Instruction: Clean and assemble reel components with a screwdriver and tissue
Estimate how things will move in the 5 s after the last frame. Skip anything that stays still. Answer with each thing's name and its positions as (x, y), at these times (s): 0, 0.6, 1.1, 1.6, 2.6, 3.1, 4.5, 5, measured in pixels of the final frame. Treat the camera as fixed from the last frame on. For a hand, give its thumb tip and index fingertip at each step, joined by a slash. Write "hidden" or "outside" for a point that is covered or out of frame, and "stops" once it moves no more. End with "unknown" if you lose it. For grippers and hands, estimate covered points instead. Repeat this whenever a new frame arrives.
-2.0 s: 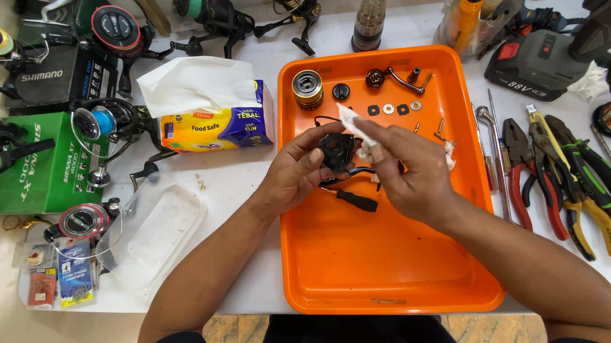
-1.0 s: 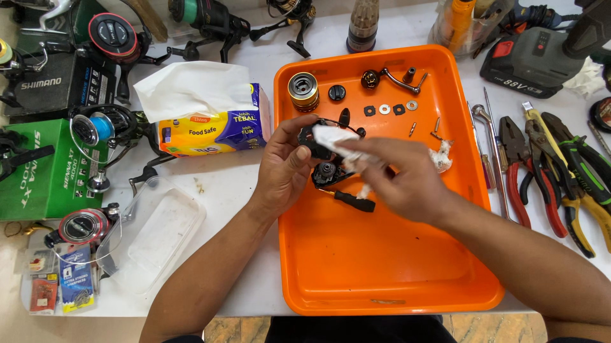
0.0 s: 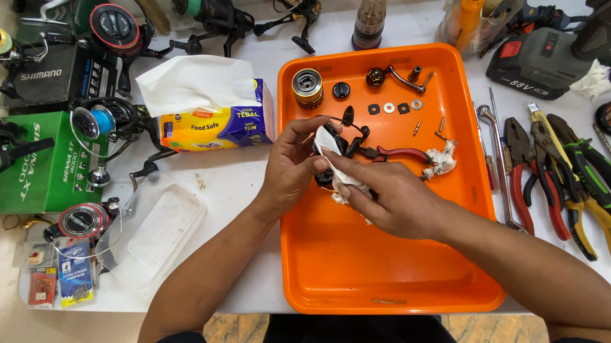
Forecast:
black reel side cover: (325, 141) (314, 133) (330, 148) (348, 165) (341, 148) (342, 151) (388, 134) (386, 133)
long twisted white tissue: (338, 168) (365, 159) (360, 142) (374, 157) (408, 128) (448, 230) stops
left hand: (327, 161)/(323, 118) (299, 143)/(312, 110) (319, 151)/(332, 119) (352, 186)/(350, 144) (337, 158)/(339, 130) (327, 143)/(339, 126) (316, 137)/(321, 140) (281, 117)/(296, 117)
right hand: (346, 188)/(324, 152) (368, 159)/(347, 150) (369, 144)/(379, 114) (357, 149)/(359, 143) (394, 124)/(398, 117) (386, 170)/(387, 120) (382, 135)/(392, 131) (363, 165)/(370, 165)

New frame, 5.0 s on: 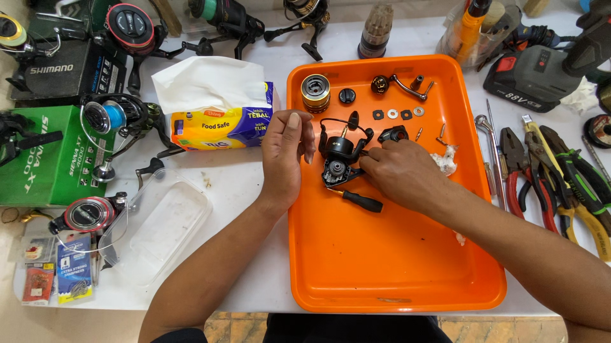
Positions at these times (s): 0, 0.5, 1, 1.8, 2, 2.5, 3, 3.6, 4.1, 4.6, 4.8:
black spinning reel body: (339, 160) (340, 140) (355, 135) (319, 132) (317, 132) (326, 131) (327, 132) (321, 132) (325, 128) stops
black and orange screwdriver: (359, 200) (359, 200) (359, 200) (360, 198) (381, 184) (375, 173) (369, 177) (357, 171) (354, 169) (371, 169) (357, 165)
metal reel main shaft: (344, 131) (339, 122) (334, 110) (287, 109) (287, 111) (295, 114) (301, 116) (297, 116) (298, 117) (299, 113) (300, 112)
left hand: (294, 118)/(308, 118) (317, 129)/(333, 106) (349, 145)/(346, 122) (320, 138)/(304, 110) (318, 139)/(308, 113) (327, 144)/(315, 116) (333, 146)/(323, 112) (332, 145)/(321, 116) (329, 144)/(321, 119) (328, 141)/(321, 118) (329, 137)/(322, 119)
right hand: (367, 168)/(374, 169) (372, 142)/(374, 133) (374, 132)/(379, 132) (369, 207)/(374, 193) (387, 196)/(385, 178) (378, 179)/(382, 167) (375, 176)/(374, 169) (356, 181)/(361, 171) (356, 178)/(363, 172) (372, 170)/(357, 164) (364, 165)/(370, 154)

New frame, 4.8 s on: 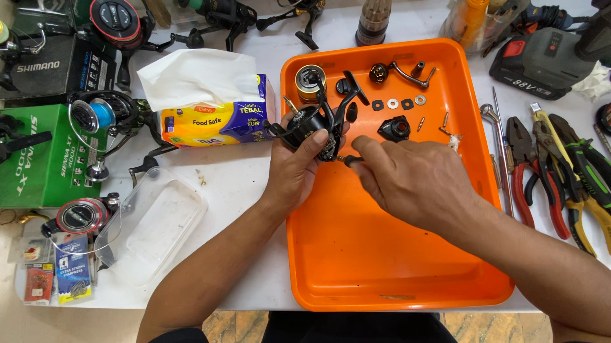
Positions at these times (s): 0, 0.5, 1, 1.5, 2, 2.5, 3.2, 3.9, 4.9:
black spinning reel body: (314, 130) (321, 132) (320, 131) (320, 131) (322, 132) (324, 136) stops
black and orange screwdriver: (353, 161) (359, 168) (363, 167) (364, 171) (365, 174) (366, 180) stops
metal reel main shaft: (291, 107) (302, 106) (302, 105) (303, 105) (305, 105) (310, 105) (312, 106) stops
left hand: (324, 133)/(316, 113) (329, 134)/(322, 119) (331, 132)/(322, 112) (333, 132)/(322, 112) (333, 132)/(326, 114) (338, 131)/(332, 119) (340, 131)/(333, 123) (343, 130)/(334, 123) (346, 132)/(334, 127)
right hand: (361, 161)/(367, 149) (358, 174)/(357, 157) (356, 171)/(353, 145) (358, 173)/(348, 149) (355, 170)/(349, 146) (356, 180)/(347, 155) (350, 184)/(351, 151) (355, 177)/(350, 150) (354, 177)/(347, 152)

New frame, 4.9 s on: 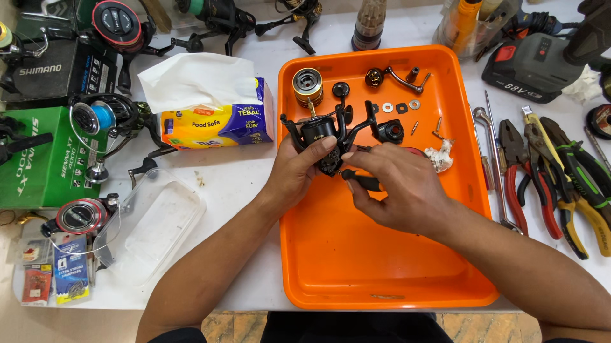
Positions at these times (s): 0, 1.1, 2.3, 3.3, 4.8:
black and orange screwdriver: (360, 179) (361, 178) (361, 178) (373, 151) (362, 192)
left hand: (341, 134)/(330, 129) (340, 135)/(330, 130) (345, 134)/(335, 129) (328, 129)/(329, 118) (328, 135)/(332, 122)
right hand: (350, 177)/(342, 153) (352, 181)/(347, 153) (354, 186)/(342, 160) (382, 155)/(368, 143) (349, 164)/(350, 164)

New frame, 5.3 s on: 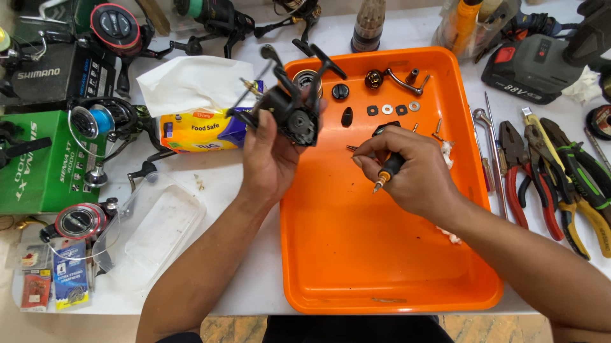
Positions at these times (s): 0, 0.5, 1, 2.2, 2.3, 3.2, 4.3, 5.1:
black spinning reel body: (290, 112) (259, 98) (265, 97) (326, 140) (331, 152) (344, 176) (347, 178) (359, 203)
black and orange screwdriver: (390, 169) (322, 165) (318, 173) (407, 157) (441, 147) (388, 119) (440, 12) (456, 103)
metal reel main shaft: (251, 88) (221, 76) (230, 73) (310, 109) (326, 122) (352, 147) (372, 82) (374, 128)
left hand: (266, 110)/(288, 86) (239, 92)/(250, 76) (249, 96)/(262, 75) (318, 139)/(330, 114) (336, 159)/(342, 131) (355, 177)/(368, 157) (355, 190)/(368, 165) (363, 227)/(379, 197)
right hand: (359, 159)/(359, 155) (313, 165)/(311, 160) (315, 164)/(303, 165) (365, 144)/(370, 137) (395, 125)/(398, 124) (355, 135)/(359, 136) (396, 37)/(401, 47) (411, 100)/(401, 96)

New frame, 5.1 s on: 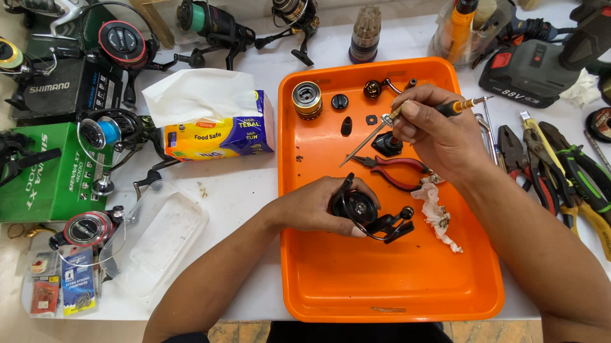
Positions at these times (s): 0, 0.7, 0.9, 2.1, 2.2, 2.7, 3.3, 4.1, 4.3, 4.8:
black spinning reel body: (359, 209) (352, 217) (352, 218) (353, 226) stops
black and orange screwdriver: (453, 109) (445, 115) (445, 114) (429, 126) (427, 128) (410, 144) (377, 133) (329, 180) (341, 189) (341, 189)
metal reel main shaft: (372, 134) (363, 137) (363, 136) (365, 145) (365, 153) (358, 158) (312, 133) (305, 132) (306, 133) (320, 141)
left hand: (363, 233)/(378, 202) (369, 220)/(360, 194) (369, 223)/(356, 195) (347, 176)/(348, 162) (349, 175)/(347, 153) (366, 168)/(362, 143) (310, 131)/(310, 110) (304, 130)/(306, 112) (305, 132)/(307, 112) (325, 150)/(326, 134)
right hand: (408, 106)/(398, 103) (404, 114)/(392, 108) (404, 114)/(391, 108) (384, 128)/(377, 125) (382, 130)/(379, 127) (365, 151)/(360, 146) (374, 146)/(368, 123) (336, 181)/(323, 166) (342, 169)/(340, 151) (432, 195)/(440, 198)

